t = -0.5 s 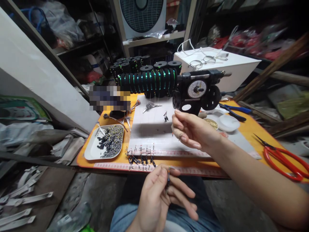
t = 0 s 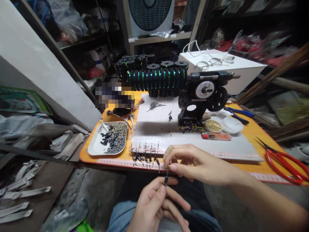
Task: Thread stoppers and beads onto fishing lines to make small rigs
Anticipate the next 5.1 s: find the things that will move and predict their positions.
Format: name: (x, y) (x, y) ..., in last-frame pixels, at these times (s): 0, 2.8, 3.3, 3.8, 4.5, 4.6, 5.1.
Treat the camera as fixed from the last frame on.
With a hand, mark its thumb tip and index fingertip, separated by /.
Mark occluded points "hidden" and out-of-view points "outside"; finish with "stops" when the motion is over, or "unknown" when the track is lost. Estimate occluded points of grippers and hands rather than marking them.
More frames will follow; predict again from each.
fishing line rig with beads and stoppers: (167, 179) (171, 189) (176, 164) (176, 141) (175, 173) (175, 176) (174, 170)
right hand: (170, 167)/(167, 171) (174, 165)/(174, 174) (178, 165)/(178, 172) (182, 105)/(172, 117) (176, 103)/(188, 122) (176, 103)/(187, 123) (178, 102)/(188, 122)

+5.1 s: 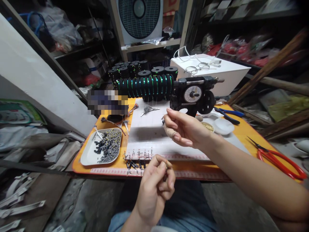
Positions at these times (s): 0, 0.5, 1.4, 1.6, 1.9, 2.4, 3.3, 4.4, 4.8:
fishing line rig with beads and stoppers: (166, 177) (165, 176) (161, 164) (160, 162) (159, 158) stops
fishing line rig with beads and stoppers: hidden hidden (174, 141) (174, 140) (172, 174) (171, 186) (173, 135) (175, 169) (173, 189)
left hand: (166, 161)/(167, 167) (167, 159)/(165, 169) (168, 151)/(165, 133) (175, 141)/(183, 150) (166, 162)/(176, 177) (166, 175)/(179, 196) (167, 137)/(174, 134) (174, 162)/(181, 176) (167, 169)/(178, 181)
right hand: (166, 108)/(176, 127) (166, 107)/(176, 126) (172, 112)/(174, 130) (170, 116)/(177, 134) (165, 118)/(177, 133) (170, 119)/(177, 135) (173, 124)/(161, 131) (177, 110)/(189, 127) (175, 112)/(183, 128)

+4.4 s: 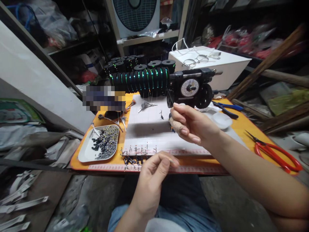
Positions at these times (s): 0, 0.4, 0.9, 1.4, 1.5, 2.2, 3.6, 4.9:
fishing line rig with beads and stoppers: (171, 164) (167, 185) (160, 182) (162, 175) (162, 175) (154, 181) (157, 165) (172, 174)
left hand: (169, 157)/(176, 170) (162, 164)/(173, 175) (158, 167)/(165, 177) (160, 162)/(163, 173) (160, 164)/(163, 175) (154, 166)/(168, 176) (156, 157)/(160, 145) (172, 155)/(184, 169)
right hand: (173, 104)/(184, 122) (170, 106)/(179, 123) (170, 106)/(180, 124) (171, 106)/(182, 124) (172, 106)/(183, 123) (162, 167)/(163, 168) (165, 167)/(166, 168) (169, 101)/(180, 119)

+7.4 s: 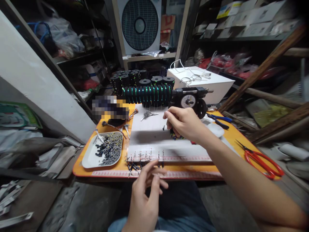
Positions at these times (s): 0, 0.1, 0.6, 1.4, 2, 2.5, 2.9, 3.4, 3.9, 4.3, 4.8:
fishing line rig with beads and stoppers: (164, 128) (167, 132) (173, 155) (172, 187) (174, 201) (177, 165) (177, 171) (175, 149) (176, 175) (174, 183) (174, 191)
left hand: (159, 173)/(157, 160) (164, 164)/(162, 151) (175, 158)/(188, 175) (168, 180)/(189, 198) (171, 189)/(192, 212) (171, 170)/(179, 160) (173, 142)/(186, 148) (176, 145)/(185, 156) (173, 166)/(182, 180) (170, 174)/(179, 191) (168, 179)/(179, 194)
right hand: (165, 115)/(166, 122) (168, 116)/(169, 125) (176, 134)/(173, 146) (171, 152)/(172, 164) (173, 152)/(176, 165) (176, 153)/(171, 164) (190, 165)/(188, 170) (178, 119)/(187, 137) (177, 118)/(189, 134) (176, 119)/(187, 134) (178, 119)/(186, 135)

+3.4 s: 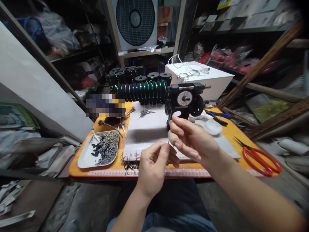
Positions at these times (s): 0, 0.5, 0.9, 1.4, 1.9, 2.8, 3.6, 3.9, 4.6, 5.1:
fishing line rig with beads and stoppers: (170, 148) (170, 174) (168, 182) (168, 190) (166, 192) (165, 191) (170, 177) (173, 167) (174, 169) (174, 189)
left hand: (170, 144)/(179, 155) (168, 165)/(177, 179) (165, 174)/(174, 190) (163, 178)/(174, 193) (163, 181)/(174, 193) (163, 204)/(180, 226) (165, 161)/(167, 158) (172, 140)/(174, 147) (176, 151)/(174, 161) (172, 164)/(179, 175)
right hand: (172, 117)/(181, 135) (172, 116)/(184, 132) (171, 117)/(182, 133) (173, 117)/(181, 133) (173, 130)/(172, 142) (166, 177)/(165, 183) (173, 181)/(173, 189) (173, 177)/(174, 184) (171, 114)/(181, 128) (172, 114)/(181, 128)

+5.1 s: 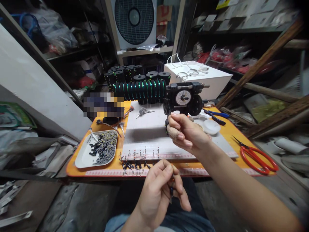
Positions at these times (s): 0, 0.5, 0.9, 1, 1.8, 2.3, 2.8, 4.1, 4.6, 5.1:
fishing line rig with beads and stoppers: (172, 189) (171, 192) (164, 181) (164, 181) (164, 187) (169, 177) hidden hidden hidden hidden
row of black spools with green line: (140, 90) (140, 90) (140, 90) (140, 90) (140, 90) (139, 88) (139, 92) (143, 96) (135, 90) (138, 92)
left hand: (170, 164)/(177, 174) (169, 168)/(176, 180) (161, 155)/(172, 155) (161, 153)/(170, 159) (164, 161)/(171, 172) (159, 161)/(177, 167) unknown
right hand: (170, 114)/(179, 127) (169, 115)/(179, 128) (171, 115)/(181, 129) (171, 115)/(181, 129) (167, 118)/(176, 132) (164, 72)/(161, 75) (150, 87)/(148, 81) (142, 86)/(141, 87) (133, 76)/(146, 91) (134, 77)/(149, 89)

